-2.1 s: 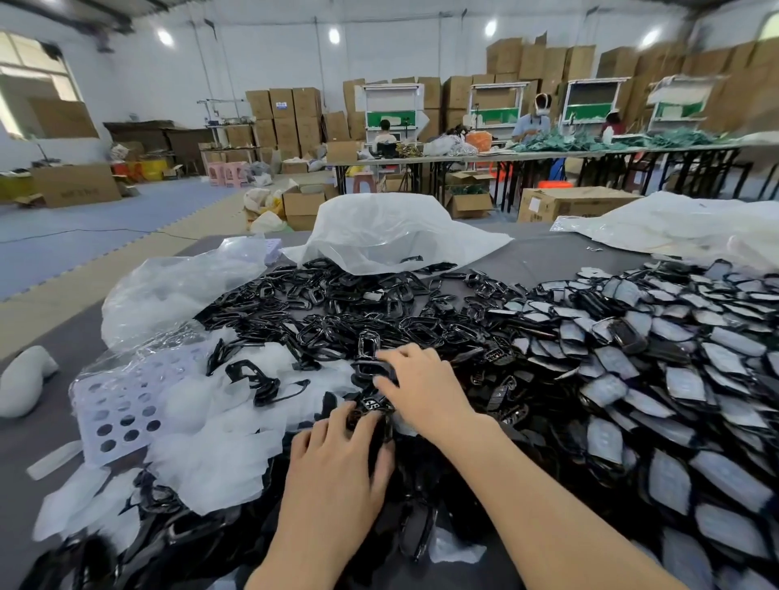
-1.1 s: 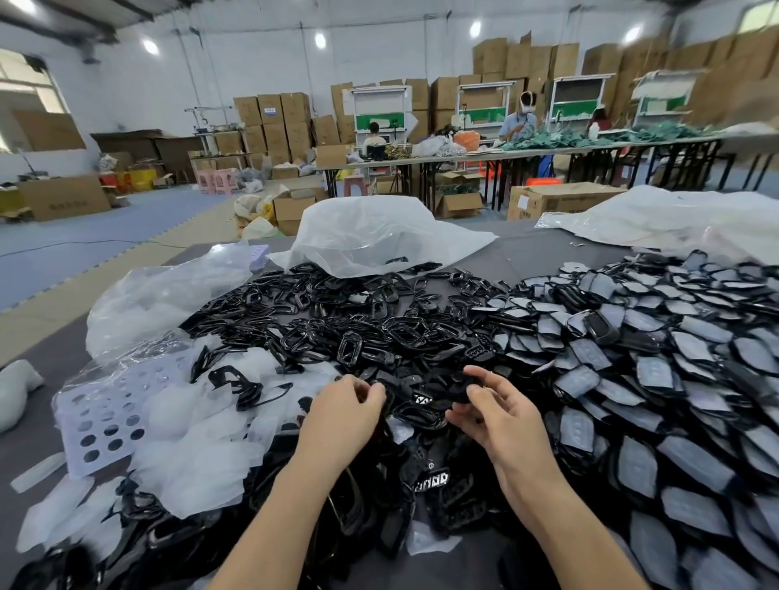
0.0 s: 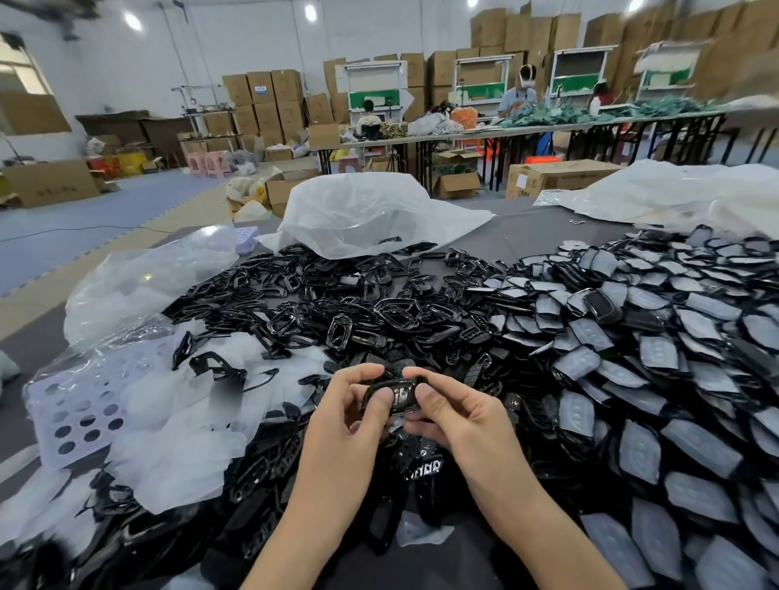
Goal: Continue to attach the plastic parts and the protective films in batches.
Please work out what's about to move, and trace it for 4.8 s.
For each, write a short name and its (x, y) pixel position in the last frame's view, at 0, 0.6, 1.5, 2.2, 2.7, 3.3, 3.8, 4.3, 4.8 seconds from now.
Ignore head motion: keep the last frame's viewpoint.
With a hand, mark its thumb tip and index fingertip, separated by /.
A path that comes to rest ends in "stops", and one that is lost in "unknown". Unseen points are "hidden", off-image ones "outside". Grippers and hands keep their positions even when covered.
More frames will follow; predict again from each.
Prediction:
black plastic shell frame: (397, 394) (403, 398) (387, 396) (420, 394) (424, 389) (411, 380) (428, 373) (444, 369) (403, 383)
black plastic button insert: (389, 394) (400, 398) (387, 396) (417, 393) (422, 388) (409, 379) (426, 372) (443, 368) (402, 383)
translucent protective film: hidden hidden hidden hidden hidden (374, 404) (385, 390) (417, 407) (400, 398)
left hand: (387, 392)/(390, 375) (410, 402)/(418, 378) (374, 387)/(370, 376) (322, 403)/(314, 383) (348, 403)/(347, 378) (403, 402)/(397, 397) (381, 397)/(389, 375) (404, 410)/(429, 401) (381, 393)/(380, 390)
right hand: (415, 388)/(401, 373) (420, 387)/(402, 377) (407, 397)/(397, 385) (423, 391)/(431, 387) (425, 385)/(433, 379) (420, 388)/(419, 384) (436, 379)/(437, 371) (451, 377)/(454, 367) (410, 398)/(414, 386)

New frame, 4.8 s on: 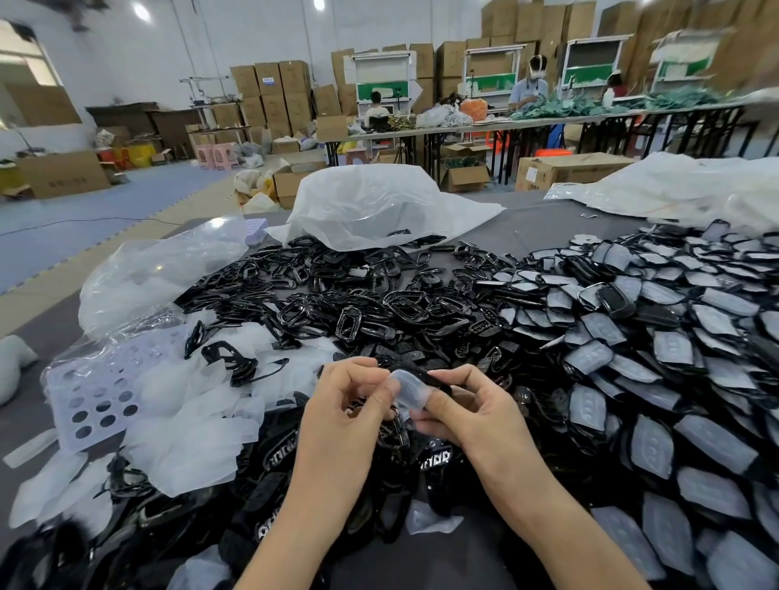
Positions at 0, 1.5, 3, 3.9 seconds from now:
black plastic shell frame: (414, 375) (427, 405) (422, 386) hidden
black plastic button insert: (413, 375) (426, 406) (421, 386) hidden
translucent protective film: (410, 389) (424, 413) (421, 386) hidden
left hand: (392, 384)/(391, 381) (403, 396)/(435, 372) (400, 389)/(404, 394) (280, 376)/(285, 352)
right hand: (420, 389)/(425, 378) (414, 397)/(419, 393) (435, 377)/(420, 371) (524, 336)/(553, 288)

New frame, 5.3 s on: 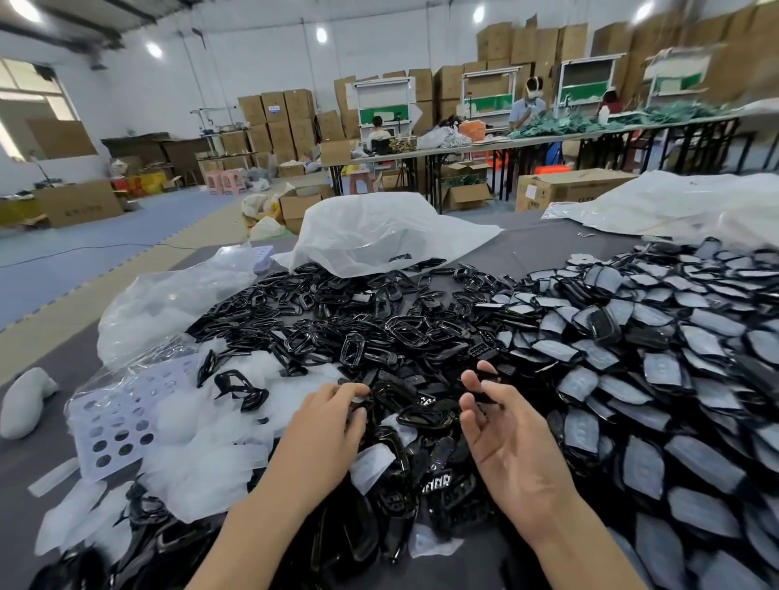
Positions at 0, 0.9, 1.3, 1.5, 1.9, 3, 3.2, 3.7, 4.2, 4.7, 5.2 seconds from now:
black plastic shell frame: (482, 387) (425, 408) (413, 410) (411, 415) (400, 420) (411, 421) (441, 396) (420, 405) (400, 424) (420, 404) (435, 397)
black plastic button insert: hidden (377, 396) (368, 409) (381, 407) (389, 417) (408, 421) (438, 395) (419, 404) (398, 423) (418, 403) (434, 396)
translucent protective film: (371, 466) (371, 466) (371, 466) (371, 466) (371, 466) (371, 466) (371, 466) (388, 440) (373, 416) (355, 406) (378, 420)
left hand: (363, 403)/(370, 383) (378, 407)/(377, 397) (378, 409)/(381, 391) (376, 407)/(392, 381) (392, 416)/(391, 399) (384, 415)/(406, 399) (395, 434)/(399, 419) (383, 421)/(386, 429) (354, 404)/(367, 416) (345, 397)/(356, 393) (375, 405)/(391, 397)
right hand: (479, 381)/(472, 363) (448, 393)/(438, 385) (436, 399)/(429, 392) (432, 402)/(423, 395) (420, 409)/(411, 403) (405, 427)/(408, 413) (443, 399)/(448, 389) (418, 409)/(424, 396) (404, 424)/(404, 409) (422, 405)/(424, 393) (438, 400)/(444, 392)

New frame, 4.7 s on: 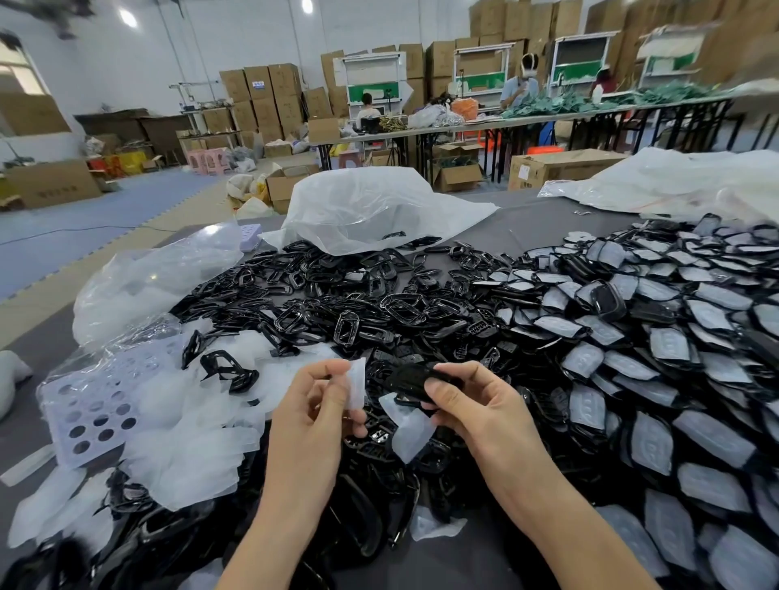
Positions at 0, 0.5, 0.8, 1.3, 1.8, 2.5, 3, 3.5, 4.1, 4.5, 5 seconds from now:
black plastic shell frame: (422, 382) (436, 375) (424, 375) (441, 367) (422, 388) (410, 395) (410, 399) (424, 405) (441, 413) (454, 407) (411, 409)
black plastic button insert: (420, 381) (435, 374) (423, 374) (440, 366) (421, 388) (407, 395) (408, 399) (422, 405) (441, 413) (454, 407) (411, 409)
translucent protective film: (355, 383) (382, 397) (391, 393) (402, 409) (412, 402) (405, 395) (405, 399) (413, 406) (441, 416) (453, 410) (412, 411)
left hand: (341, 376)/(354, 372) (374, 383)/(391, 374) (383, 390)/(384, 395) (404, 402)/(416, 400) (393, 397)/(394, 396) (392, 399)/(405, 385) (395, 402)/(400, 396) (398, 411)/(416, 397) (408, 423)/(437, 410) (430, 439)/(461, 413) (383, 398)/(394, 396)
right hand: (424, 382)/(426, 370) (440, 378)/(446, 369) (433, 381)/(432, 369) (444, 374)/(444, 361) (410, 394)/(418, 386) (422, 384)/(413, 377) (414, 392)/(411, 383) (410, 393)/(410, 387) (421, 392)/(449, 409) (436, 385)/(471, 401) (401, 410)/(405, 402)

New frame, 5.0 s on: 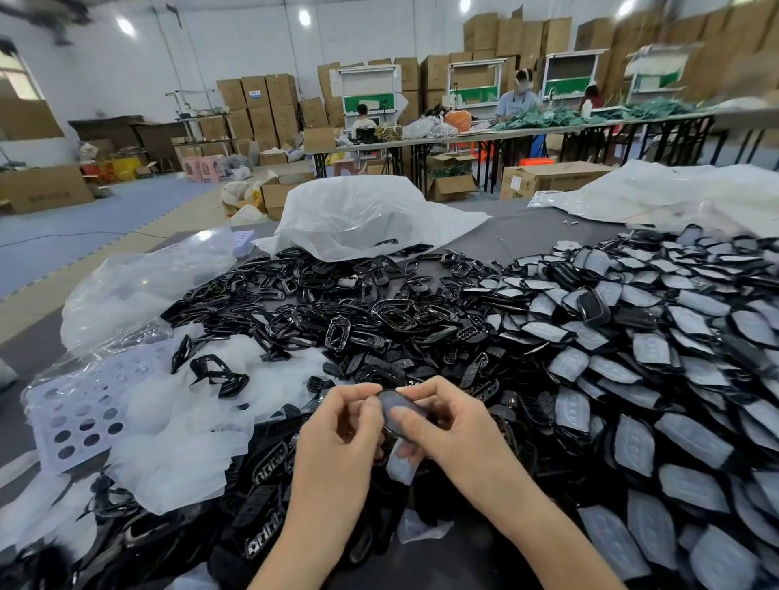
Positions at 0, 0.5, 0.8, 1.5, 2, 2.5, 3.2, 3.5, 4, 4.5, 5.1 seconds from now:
black plastic shell frame: (400, 411) (468, 337) hidden hidden hidden hidden hidden hidden hidden hidden hidden
black plastic button insert: (400, 411) (468, 337) hidden hidden hidden hidden hidden hidden hidden hidden hidden
translucent protective film: (400, 411) (468, 337) hidden hidden hidden hidden hidden hidden hidden hidden hidden
black plastic shell frame: hidden hidden hidden (407, 378) (435, 369) (428, 372) (396, 394) (388, 400) (383, 402) (389, 398) (407, 412)
black plastic button insert: hidden hidden hidden hidden hidden hidden (374, 396) (383, 399) (380, 402) (388, 398) (406, 412)
left hand: (373, 401)/(383, 398) (369, 397)/(387, 385) (396, 413)/(403, 390) (357, 411)/(355, 410) (327, 408)/(322, 374) (353, 411)/(356, 403) (373, 401)/(385, 375) (375, 395)/(380, 385) (378, 403)/(384, 385) (385, 401)/(383, 373) (394, 415)/(401, 388)
right hand: (390, 412)/(394, 404) (470, 347)/(474, 328) (517, 317)/(559, 277) (419, 388)/(405, 374) (441, 373)/(426, 363) (447, 375)/(439, 351) (415, 393)/(408, 379) (400, 399)/(389, 383) (399, 403)/(388, 385) (396, 402)/(395, 380) (411, 390)/(392, 382)

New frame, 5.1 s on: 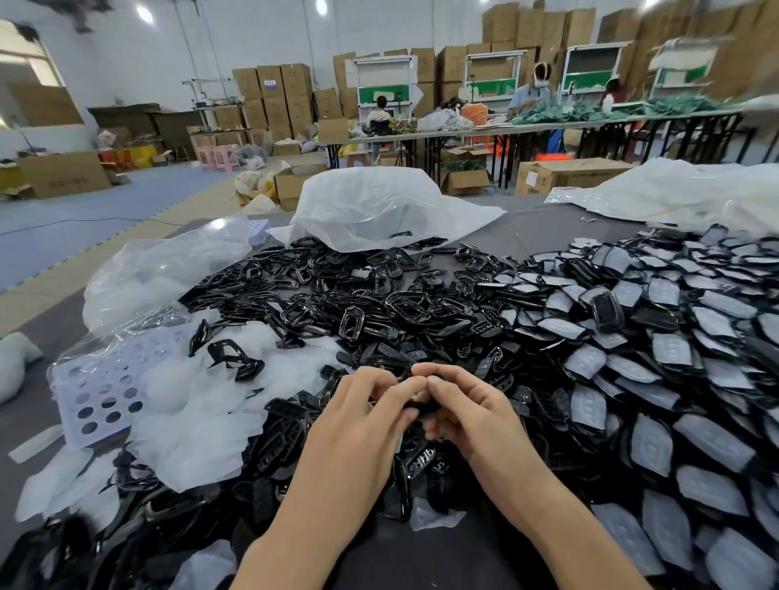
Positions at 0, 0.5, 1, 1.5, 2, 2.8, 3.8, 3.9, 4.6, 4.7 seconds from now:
translucent protective film: (388, 438) (388, 438) (388, 438) (388, 438) (381, 421) (407, 398) (389, 370) (391, 373) (409, 398) (404, 398)
black plastic shell frame: (421, 403) (409, 387) (409, 394) (439, 377) (444, 371) (424, 375) (451, 358) (457, 358) (427, 391) (422, 391)
black plastic button insert: (420, 403) (408, 387) (408, 394) (436, 377) (442, 371) (422, 375) (450, 357) (456, 357) (426, 391) (421, 391)
left hand: (408, 405)/(416, 379) (395, 380)/(397, 375) (396, 389)/(401, 366) (399, 416)/(389, 382) (394, 418)/(390, 418) (383, 394)/(400, 375) (392, 385)/(398, 381) (398, 392)/(405, 373) (390, 387)/(393, 384) (387, 386)/(393, 387)
right hand: (425, 382)/(406, 373) (421, 381)/(405, 369) (425, 380)/(403, 378) (441, 375)/(443, 363) (442, 368)/(447, 356) (433, 378)/(428, 361) (456, 367)/(457, 351) (461, 366)/(462, 352) (404, 396)/(413, 392) (405, 398)/(409, 394)

